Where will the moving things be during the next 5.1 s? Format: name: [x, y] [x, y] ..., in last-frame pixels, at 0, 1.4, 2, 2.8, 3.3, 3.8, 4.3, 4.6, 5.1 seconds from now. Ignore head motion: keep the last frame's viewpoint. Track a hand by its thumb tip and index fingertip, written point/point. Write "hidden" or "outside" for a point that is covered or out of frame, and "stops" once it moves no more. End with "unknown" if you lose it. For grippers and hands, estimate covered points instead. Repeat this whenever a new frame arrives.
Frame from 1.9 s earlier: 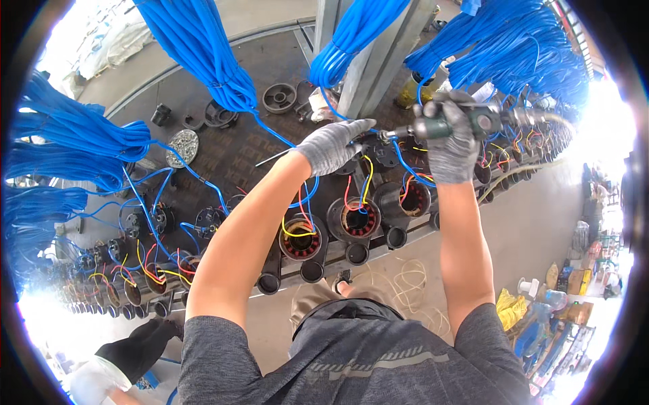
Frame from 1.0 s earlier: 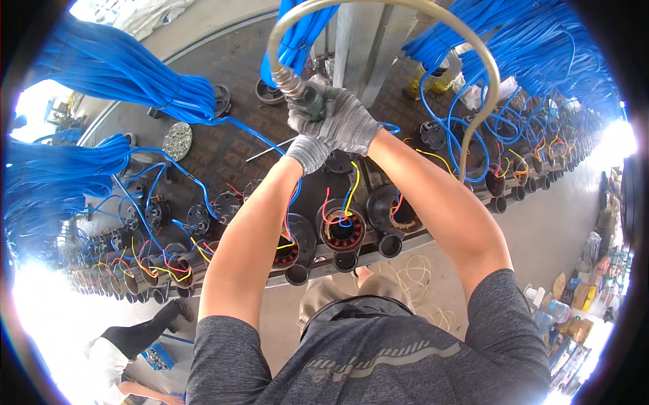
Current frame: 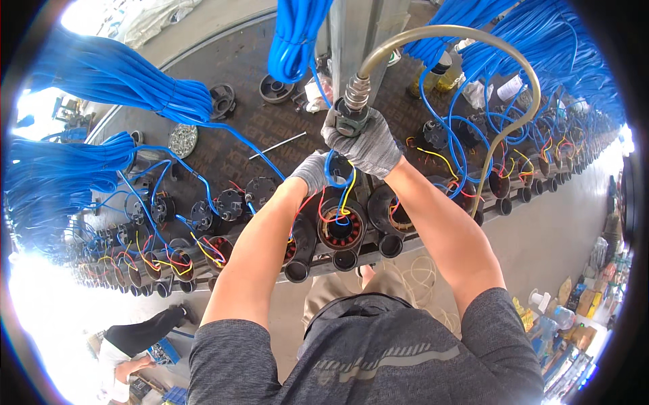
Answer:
green pneumatic wrench with air hose: [350, 119] [361, 127] [351, 128] [365, 158] [333, 132] [327, 146] [324, 142] stops
black pump cap with blue cable: [340, 170] [348, 179] hidden hidden [327, 174] [322, 177] [319, 175] [323, 175] [324, 177]
left hand: [341, 178]/[346, 157] [355, 177]/[353, 161] [341, 173]/[335, 166] [349, 174]/[359, 167] [321, 182]/[330, 156] [313, 174]/[322, 156] [325, 173]/[329, 146] [325, 191]/[332, 147] [328, 185]/[340, 149]
right hand: [327, 134]/[327, 123] [334, 141]/[336, 129] [328, 138]/[330, 127] [341, 176]/[331, 154] [310, 150]/[303, 132] [313, 153]/[302, 142] [301, 160]/[298, 145] stops

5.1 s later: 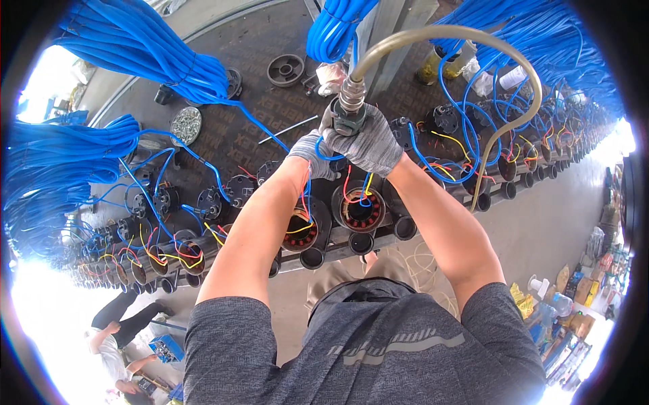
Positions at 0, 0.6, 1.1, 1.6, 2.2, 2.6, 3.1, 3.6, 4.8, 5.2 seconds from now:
green pneumatic wrench with air hose: [347, 117] [347, 120] [324, 115] [299, 74] [418, 99] [458, 134] [533, 171] [561, 216] [552, 192] [523, 136]
black pump cap with blue cable: [336, 161] [339, 162] [336, 158] [334, 153] [346, 148] [344, 149] [340, 146] [320, 142] [336, 148] [327, 143]
left hand: [341, 169]/[352, 132] [336, 176]/[346, 145] [339, 160]/[346, 139] [337, 148]/[344, 136] [344, 168]/[336, 129] [342, 169]/[335, 129] [340, 168]/[332, 129] [329, 145]/[325, 140] [366, 127]/[377, 117] [403, 140]/[396, 134]
right hand: [323, 138]/[323, 125] [323, 140]/[320, 129] [306, 132]/[303, 110] [294, 102]/[292, 93] [394, 92]/[399, 84] [436, 123]/[445, 106] [531, 156]/[541, 141] [565, 209]/[575, 195] [554, 181]/[560, 169] [514, 116]/[520, 106]

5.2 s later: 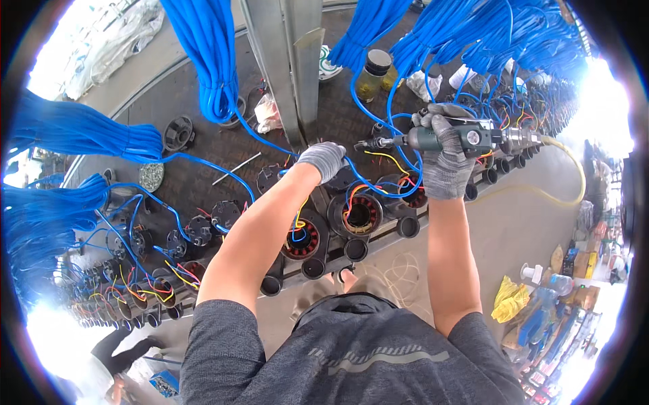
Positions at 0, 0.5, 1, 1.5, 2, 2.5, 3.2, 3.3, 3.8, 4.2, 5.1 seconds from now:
green pneumatic wrench with air hose: [451, 139] [387, 103] [353, 105] [370, 100] [358, 110] [360, 121] [362, 120] [367, 119] [363, 115] [367, 122] [367, 135]
left hand: [344, 163]/[338, 158] [347, 155]/[345, 142] [328, 158]/[338, 147] [310, 163]/[321, 157] [331, 162]/[345, 145] [334, 183]/[338, 158] [340, 183]/[330, 163] [340, 180]/[332, 162] [337, 177]/[338, 159] [336, 178]/[338, 158] [339, 177]/[330, 161]
right hand: [437, 120]/[444, 107] [361, 109]/[359, 91] [330, 120]/[327, 107] [344, 105]/[345, 93] [338, 130]/[332, 113] [338, 136]/[336, 125] [336, 128]/[336, 122] [338, 125]/[339, 121] [346, 116]/[341, 107] [342, 131]/[340, 116] [339, 145]/[341, 133]

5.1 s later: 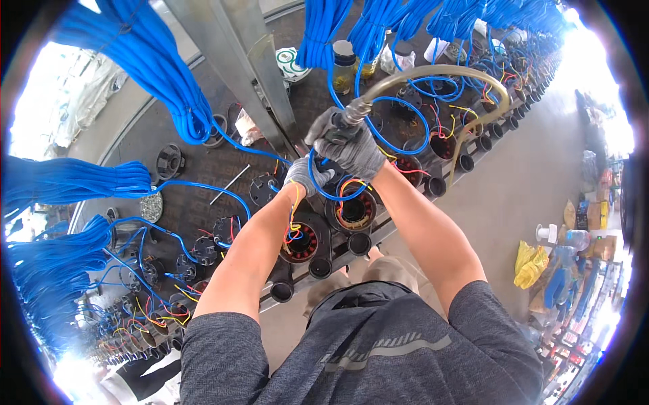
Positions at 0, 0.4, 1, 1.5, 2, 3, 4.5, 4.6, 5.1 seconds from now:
green pneumatic wrench with air hose: [341, 129] [306, 123] [332, 127] [427, 117] [509, 135] [481, 128] [555, 192] [558, 201] [548, 167]
black pump cap with blue cable: [327, 169] [320, 175] [308, 174] [325, 156] [337, 162] [347, 167] [307, 159] [308, 162] hidden
left hand: [330, 174]/[318, 160] [325, 174]/[323, 160] [315, 170]/[312, 155] [311, 140]/[317, 148] [309, 131]/[317, 139] [336, 169]/[320, 167] [290, 140]/[285, 144] [281, 146]/[281, 146] [363, 102]/[360, 91]
right hand: [315, 144]/[315, 132] [293, 129]/[292, 119] [323, 123]/[318, 120] [420, 113]/[424, 101] [522, 133]/[524, 123] [498, 113]/[493, 100] [572, 190]/[568, 182] [575, 199]/[572, 191] [565, 165]/[562, 154]

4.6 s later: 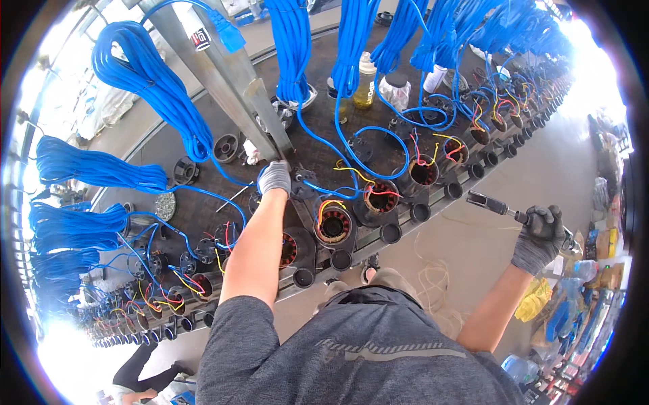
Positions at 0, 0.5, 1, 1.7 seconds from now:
green pneumatic wrench with air hose: [540, 225] [534, 190] [532, 172] [491, 159]
black pump cap with blue cable: [359, 150] [359, 150] [368, 132] [466, 126]
left hand: [282, 167]/[283, 167] [348, 132]/[347, 121] [350, 129]/[348, 130] [438, 132]/[434, 121]
right hand: [559, 221]/[556, 213] [553, 188]/[549, 176] [545, 168]/[543, 156] [484, 162]/[475, 147]

